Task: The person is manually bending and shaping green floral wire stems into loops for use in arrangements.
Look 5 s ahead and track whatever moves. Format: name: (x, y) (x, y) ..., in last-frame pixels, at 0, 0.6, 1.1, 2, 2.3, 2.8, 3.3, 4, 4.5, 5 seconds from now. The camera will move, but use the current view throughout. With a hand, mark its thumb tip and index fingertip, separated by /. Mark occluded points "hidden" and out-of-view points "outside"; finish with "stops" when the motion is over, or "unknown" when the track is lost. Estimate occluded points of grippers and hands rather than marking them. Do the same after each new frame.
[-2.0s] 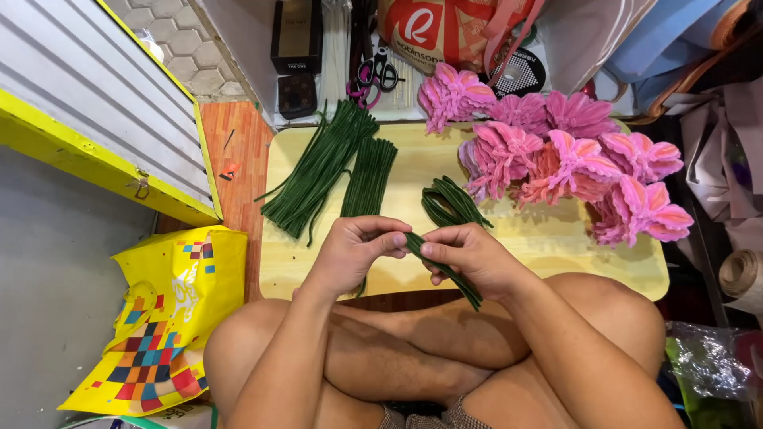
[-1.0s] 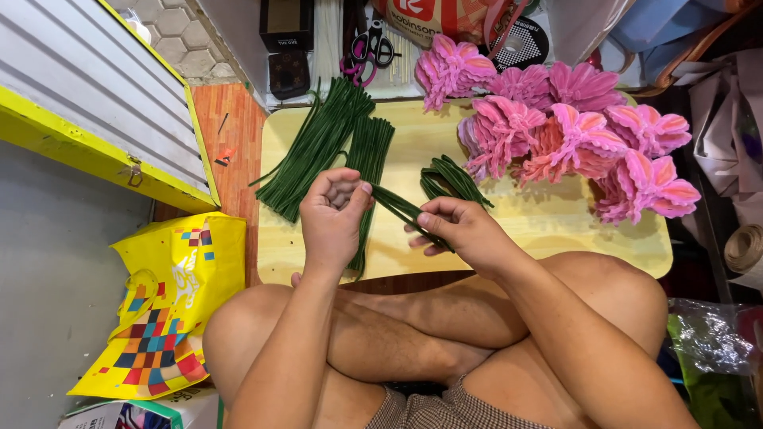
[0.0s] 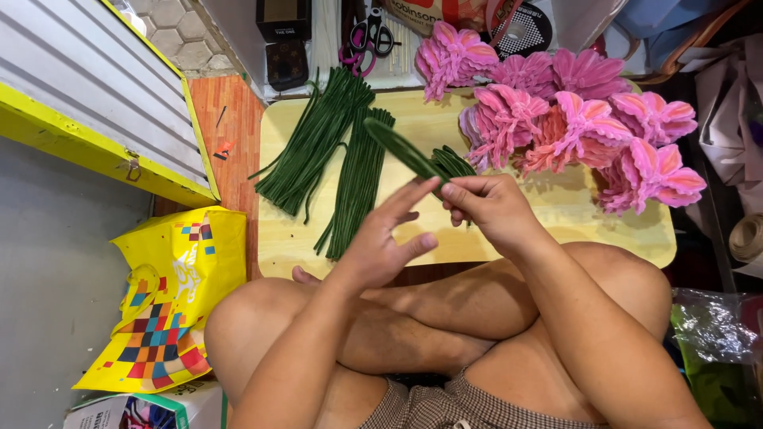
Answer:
green pipe-cleaner leaf: (405, 153) (384, 170) (387, 187) (386, 218) (386, 218) (402, 234) hidden hidden (389, 223) (389, 226)
left hand: (441, 238)/(438, 178) (396, 218)/(434, 169) (405, 204)/(411, 186) (398, 216)/(401, 218) (399, 214)/(400, 216) (423, 231)/(427, 231) (413, 212)/(413, 216) (411, 209)/(408, 215) (404, 216)/(409, 219) (406, 217)/(412, 221)
right hand: (445, 188)/(440, 185) (429, 196)/(435, 172) (432, 190)/(431, 189) (427, 207)/(422, 201) (432, 202)/(428, 211) (433, 204)/(431, 197) (428, 213)/(426, 210) (423, 205)/(423, 205) (419, 210)/(413, 207) (425, 217)/(420, 214)

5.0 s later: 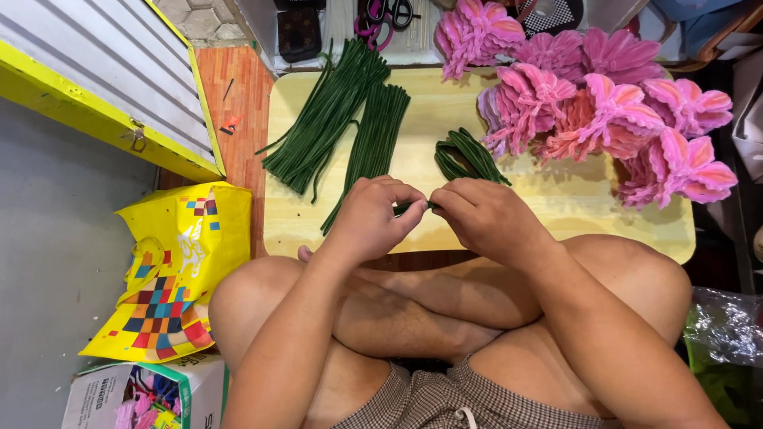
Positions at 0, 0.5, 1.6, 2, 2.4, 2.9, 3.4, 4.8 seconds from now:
green pipe-cleaner leaf: (402, 210) (418, 129) (386, 165) (469, 127) (475, 150) (467, 153) (474, 155) hidden
green pipe cleaners forming a leaf: hidden hidden hidden hidden hidden hidden (359, 188) (418, 169)
left hand: (421, 201)/(427, 206) (440, 191)/(442, 186) (364, 136)/(359, 127) (348, 145)/(349, 141) (365, 187)/(354, 175) (359, 190)/(357, 190) (372, 171)/(364, 171) (405, 167)/(404, 161)
right hand: (441, 202)/(436, 199) (460, 166)/(448, 169) (433, 202)/(434, 215) (497, 156)/(497, 165) (496, 173)/(505, 178) (466, 185)/(475, 179) (438, 195)/(438, 189) (415, 188)/(421, 180)

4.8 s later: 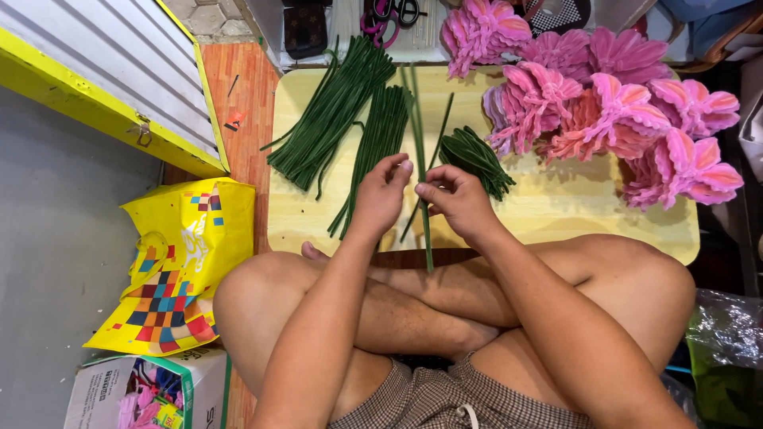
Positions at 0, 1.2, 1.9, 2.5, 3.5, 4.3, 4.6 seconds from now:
green pipe cleaners forming a leaf: (421, 167) (432, 186) (425, 187) (414, 186) (446, 188) (371, 167) (372, 166)
left hand: (408, 164)/(407, 159) (403, 154)/(426, 147) (407, 158)/(428, 157) (371, 141)/(386, 146) (429, 194)/(430, 186) (339, 142)/(332, 138) (345, 143)/(339, 140)
right hand: (418, 186)/(424, 178) (432, 189)/(423, 191) (420, 190)/(418, 190) (406, 210)/(403, 196) (444, 181)/(441, 176) (439, 215)/(431, 229) (438, 217)/(429, 232)

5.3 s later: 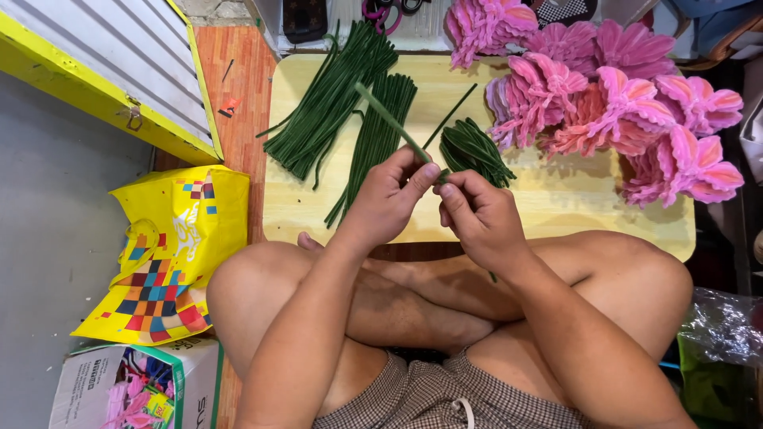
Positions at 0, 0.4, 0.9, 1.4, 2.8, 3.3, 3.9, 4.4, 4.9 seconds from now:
green pipe cleaners forming a leaf: (429, 167) (384, 157) (477, 207) (473, 213) (510, 183) (460, 195) (448, 234) (454, 218) (454, 212)
left hand: (435, 164)/(436, 173) (354, 131)/(362, 138) (465, 231)/(469, 237) (460, 237)/(461, 245) (482, 192)/(486, 190) (452, 196)/(457, 199) (434, 247)/(448, 241) (453, 208)/(468, 208) (460, 203)/(461, 200)
right hand: (450, 185)/(437, 193) (499, 165)/(497, 158) (499, 149)/(500, 126) (483, 168)/(478, 156) (637, 134)/(616, 139) (458, 196)/(452, 178) (461, 225)/(453, 225) (475, 211)/(469, 211) (466, 207)/(460, 207)

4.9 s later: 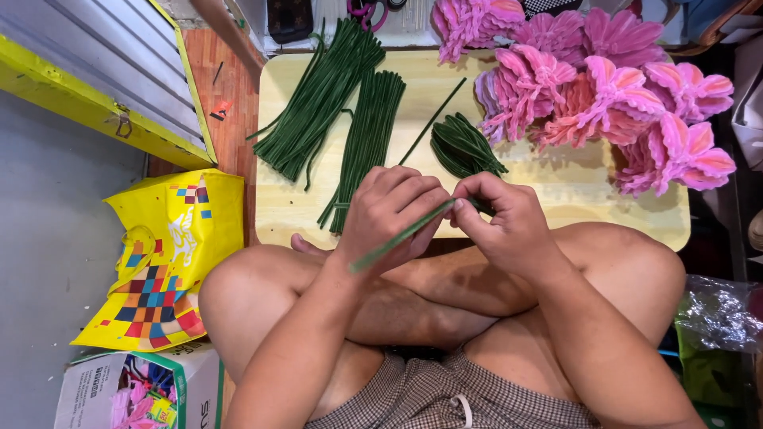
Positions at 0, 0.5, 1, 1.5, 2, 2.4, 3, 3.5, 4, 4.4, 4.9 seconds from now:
green pipe cleaners forming a leaf: (444, 209) (449, 190) (456, 197) (451, 193) (445, 200) (451, 206) (461, 220) (455, 228) (462, 226) (474, 238) (452, 199)
left hand: (449, 200)/(450, 196) (434, 191)/(437, 205) (444, 196)/(446, 192) (440, 190)/(459, 189) (432, 198)/(436, 202) (427, 187)/(429, 192) (434, 188)/(433, 174) (427, 190)/(434, 191) (428, 180)/(432, 173) (439, 197)/(441, 186) (418, 171)/(422, 167)
right hand: (456, 203)/(451, 203) (463, 192)/(458, 188) (454, 199)/(447, 201) (459, 200)/(450, 203) (448, 204)/(445, 194) (449, 190)/(445, 189) (446, 183)/(445, 183) (437, 201)/(439, 194) (440, 197)/(437, 195) (443, 205)/(437, 211) (454, 200)/(449, 193)

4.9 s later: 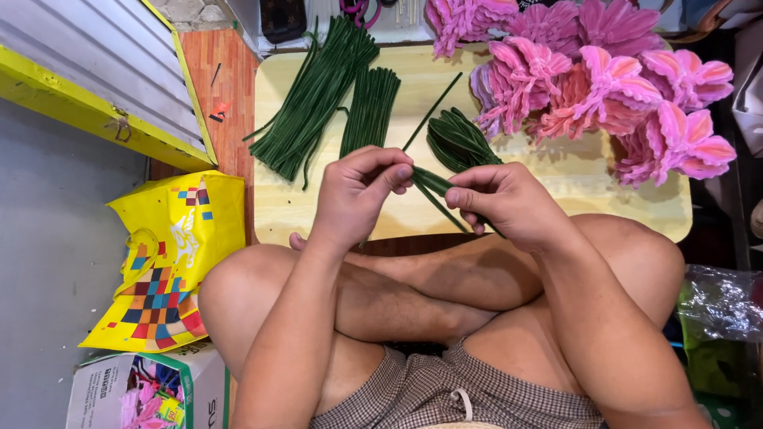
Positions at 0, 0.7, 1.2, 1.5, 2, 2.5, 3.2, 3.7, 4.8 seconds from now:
green pipe cleaners forming a leaf: (444, 193) (413, 174) (406, 168) (402, 166) (429, 130) (411, 135) (403, 166) (388, 209) hidden
left hand: (409, 166)/(412, 162) (372, 141)/(373, 134) (362, 139)/(349, 127) (356, 136)/(338, 140) (458, 222)/(470, 158) (417, 205)/(453, 138) (436, 192)/(443, 180) (411, 201)/(403, 215) (430, 206)/(416, 215)
right hand: (446, 194)/(441, 187) (436, 185)/(430, 196) (446, 190)/(441, 191) (443, 187)/(436, 193) (464, 160)/(457, 166) (457, 171)/(470, 134) (447, 167)/(448, 168) (414, 203)/(411, 202) (439, 201)/(438, 200)

